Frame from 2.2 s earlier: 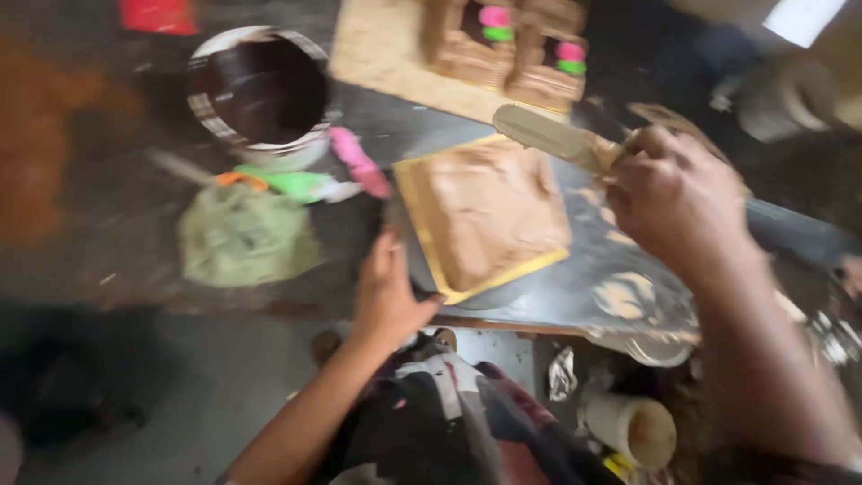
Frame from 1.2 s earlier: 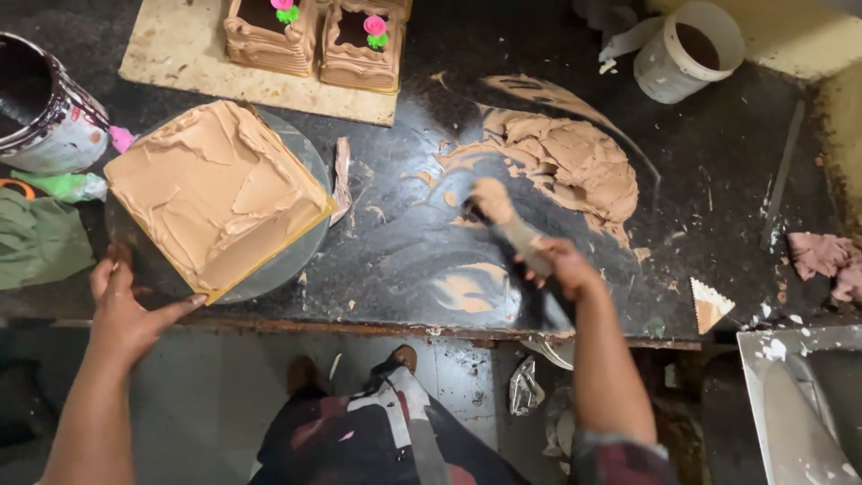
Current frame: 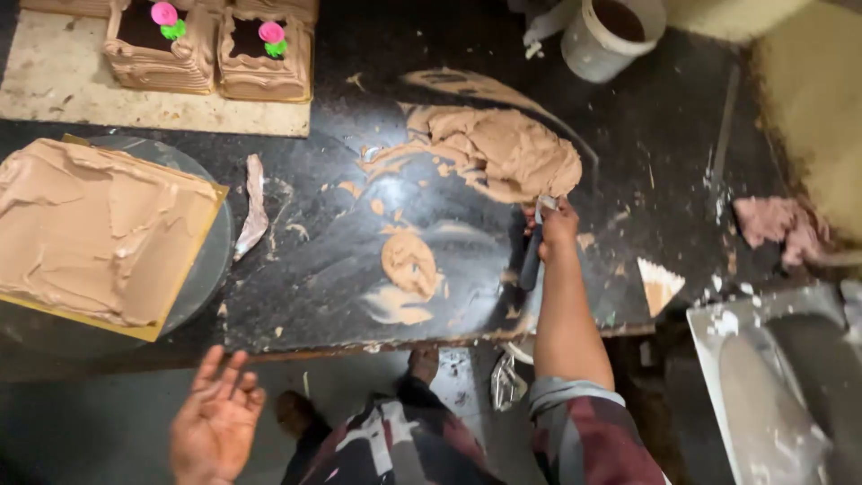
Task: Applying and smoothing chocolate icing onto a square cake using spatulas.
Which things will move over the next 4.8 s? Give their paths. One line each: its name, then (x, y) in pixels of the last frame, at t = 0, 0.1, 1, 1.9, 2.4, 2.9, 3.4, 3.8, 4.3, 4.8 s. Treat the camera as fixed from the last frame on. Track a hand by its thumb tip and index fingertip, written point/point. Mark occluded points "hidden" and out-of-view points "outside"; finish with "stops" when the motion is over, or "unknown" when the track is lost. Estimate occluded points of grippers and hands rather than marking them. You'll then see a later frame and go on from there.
long icing spatula with black handle: (541, 218) (545, 199) (461, 295) (443, 304) (462, 275) (408, 291) (438, 283) (355, 292) (446, 303) (437, 320)
left hand: (211, 385)/(219, 349) (250, 390)/(255, 352) (226, 395)/(239, 364) (265, 379)/(273, 354) (239, 395)/(248, 364) (210, 398)/(227, 374) (216, 399)/(233, 368) (226, 399)/(239, 366) (220, 387)/(238, 358) (243, 369)/(256, 342)
right hand: (543, 208)/(545, 198) (543, 193)/(542, 184) (447, 301)/(448, 307) (452, 320)/(460, 323) (451, 286)/(457, 285) (414, 313)/(420, 301) (425, 305)/(433, 311) (371, 301)/(377, 303) (403, 322)/(412, 324) (445, 338)/(453, 332)

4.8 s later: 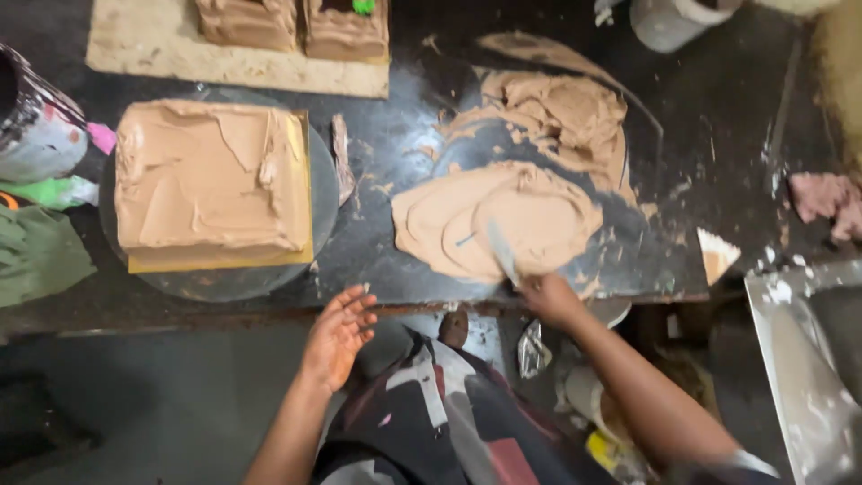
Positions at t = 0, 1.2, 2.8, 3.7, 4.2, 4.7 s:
long icing spatula with black handle: (515, 275) (468, 228) (506, 270) (553, 249) (534, 267) (520, 248)
left hand: (351, 309)/(358, 285) (339, 340)/(341, 312) (408, 334)/(408, 313) (524, 329)/(516, 320) (491, 354)/(472, 347) (502, 314)/(479, 317)
right hand: (524, 292)/(530, 287) (477, 232)/(484, 241) (519, 286)/(522, 282) (551, 264)/(550, 274) (624, 248)/(620, 231) (535, 280)/(543, 237)

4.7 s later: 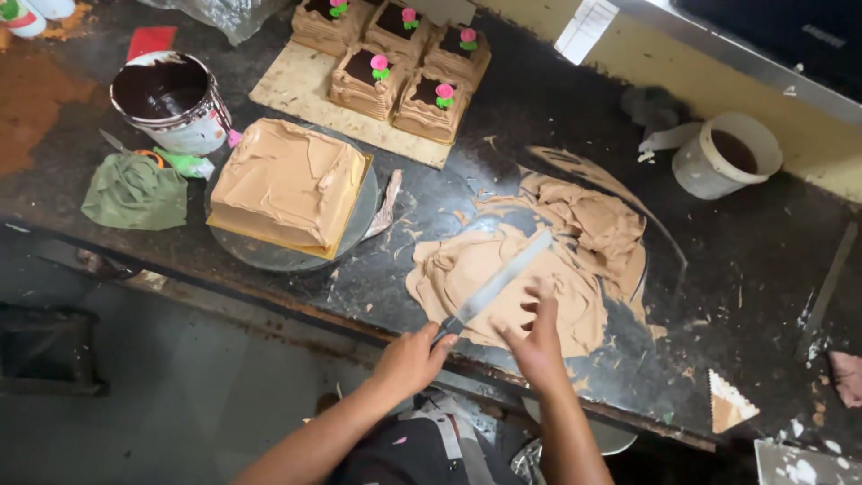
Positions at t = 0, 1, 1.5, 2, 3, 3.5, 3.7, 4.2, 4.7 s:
long icing spatula with black handle: (492, 288) (492, 339) (465, 297) (532, 342) (636, 426) (483, 353) (439, 336) (586, 404) (504, 393)
left hand: (455, 339)/(438, 340) (458, 363)/(442, 375) (430, 329)/(423, 362) (443, 375)/(424, 358) (426, 365)/(426, 318) (388, 362)/(388, 314) (364, 367)/(368, 317) (333, 375)/(342, 333) (364, 371)/(375, 328)
right hand: (497, 323)/(521, 291) (501, 344)/(513, 277) (486, 319)/(520, 295) (660, 349)/(661, 338) (623, 419)/(644, 397) (483, 369)/(501, 332) (439, 351)/(448, 321) (567, 406)/(564, 384) (509, 388)/(501, 396)

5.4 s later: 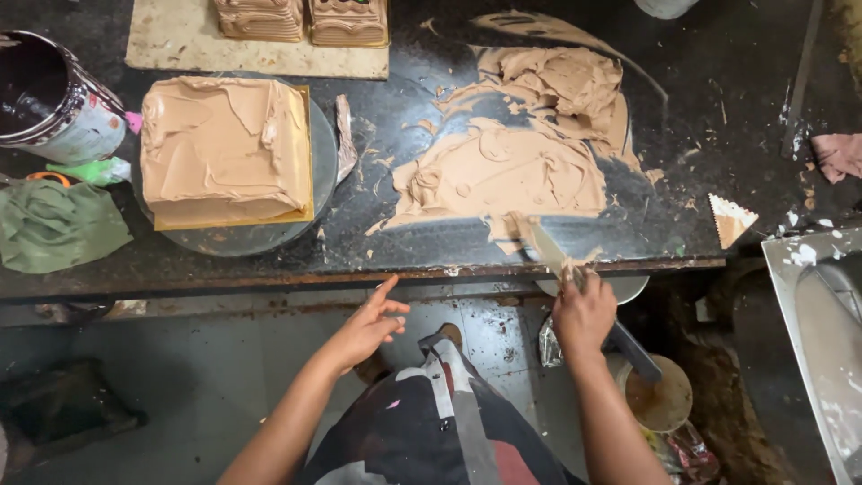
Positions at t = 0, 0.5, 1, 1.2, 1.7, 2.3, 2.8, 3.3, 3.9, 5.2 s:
long icing spatula with black handle: (576, 286) (532, 312) (507, 287) (464, 290) (310, 225) (262, 136) (177, 146) (136, 92) (83, 34) (117, 52)
large square chocolate cake on gold board: (226, 152) (226, 152) (226, 152) (226, 152) (201, 157) (171, 156) (119, 159) stops
round grey cake turntable: (234, 164) (234, 164) (234, 164) (234, 164) (207, 168) (178, 163) (127, 167) stops
left hand: (398, 320)/(395, 276) (400, 322)/(395, 279) (327, 259)/(313, 239) (285, 262)/(271, 242) (249, 251)/(227, 238) (257, 246)/(237, 224) (266, 245)/(236, 217) (255, 253)/(231, 222) stops
right hand: (555, 288)/(556, 272) (538, 309)/(536, 305) (505, 284)/(499, 262) (469, 292)/(458, 279) (331, 250)/(320, 216) (252, 163)/(255, 150) (174, 206)/(181, 200) (140, 157)/(146, 151) (98, 107)/(107, 102) (124, 122)/(134, 121)

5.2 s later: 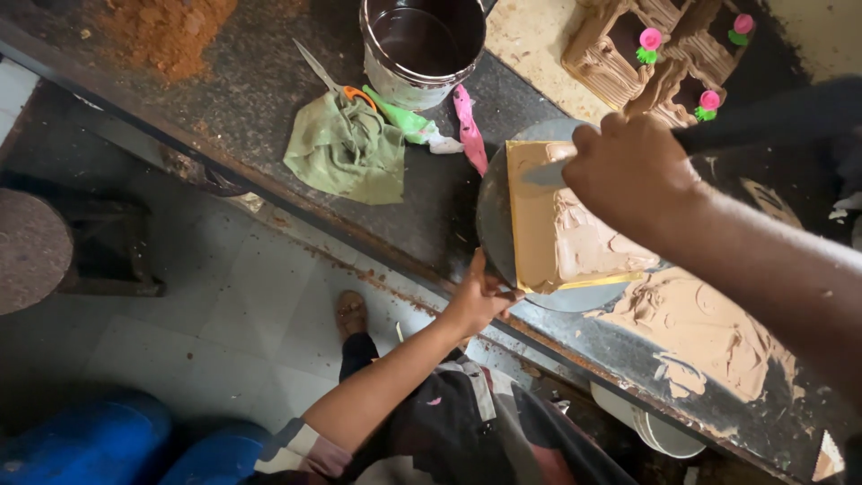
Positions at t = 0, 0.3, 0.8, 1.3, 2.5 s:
long icing spatula with black handle: (673, 143) (676, 179) (679, 145) (685, 230) (674, 220)
left hand: (521, 295)/(500, 245) (520, 296)/(500, 244) (521, 297)/(500, 244) (521, 292)/(498, 241) (483, 236)/(490, 219)
right hand: (602, 184)/(598, 182) (615, 221)/(603, 220) (609, 190)/(607, 179) (610, 270)/(602, 268) (584, 266)/(571, 261)

